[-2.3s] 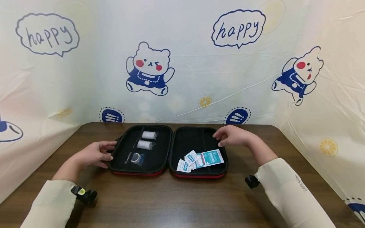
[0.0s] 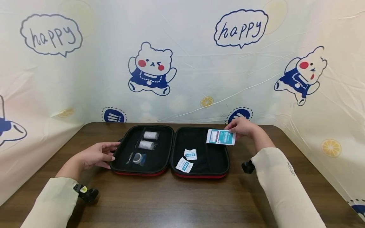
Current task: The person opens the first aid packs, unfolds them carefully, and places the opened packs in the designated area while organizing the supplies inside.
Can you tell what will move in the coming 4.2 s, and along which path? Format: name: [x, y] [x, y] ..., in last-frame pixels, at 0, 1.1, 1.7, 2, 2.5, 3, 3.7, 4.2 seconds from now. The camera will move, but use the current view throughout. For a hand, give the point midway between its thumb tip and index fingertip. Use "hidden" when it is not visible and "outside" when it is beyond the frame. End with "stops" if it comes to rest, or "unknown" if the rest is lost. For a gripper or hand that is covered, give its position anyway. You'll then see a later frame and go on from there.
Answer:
long teal and white packet: [221, 137] [222, 138] [212, 139] [212, 139] [212, 138] [210, 138] [203, 138] [199, 138]
right hand: [222, 131] [223, 134] [213, 133] [212, 132] [214, 133] [214, 133] [207, 134] [204, 133]

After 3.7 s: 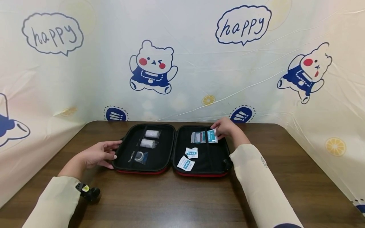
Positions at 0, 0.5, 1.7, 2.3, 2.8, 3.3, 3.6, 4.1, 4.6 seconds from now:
long teal and white packet: [204, 137] [200, 137] [197, 138] stops
small white and blue wipe packet: [192, 153] [192, 153] [192, 153] [192, 153] [192, 153] [196, 154] [199, 150] [204, 146] [215, 143]
right hand: [208, 132] [205, 131] [200, 132] [186, 144] [184, 150] [188, 149] [192, 145] [198, 141] [210, 138]

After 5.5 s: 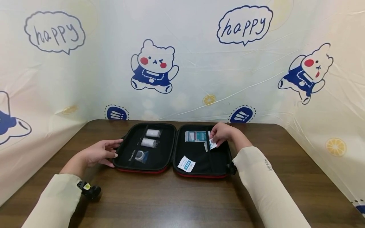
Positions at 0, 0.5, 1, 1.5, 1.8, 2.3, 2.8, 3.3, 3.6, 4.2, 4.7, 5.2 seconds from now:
small white and blue wipe packet: [211, 145] [209, 146] [207, 148] [202, 148] stops
right hand: [207, 141] [207, 143] [206, 145] [204, 144] [204, 143] [208, 140] [199, 140] [183, 148] [182, 153] [181, 158] [184, 161] [187, 157]

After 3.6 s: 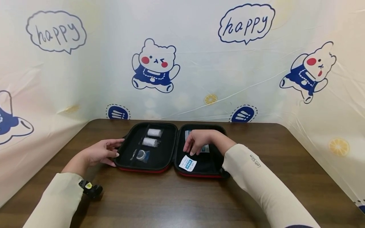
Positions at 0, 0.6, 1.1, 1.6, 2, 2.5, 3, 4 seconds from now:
small white and blue wipe packet: [188, 163] [188, 163] [190, 165] [193, 162] [197, 160] [204, 157] [215, 153] hidden
right hand: [183, 153] [182, 157] [185, 160] [188, 156] [192, 154] [202, 152] [213, 149] unknown

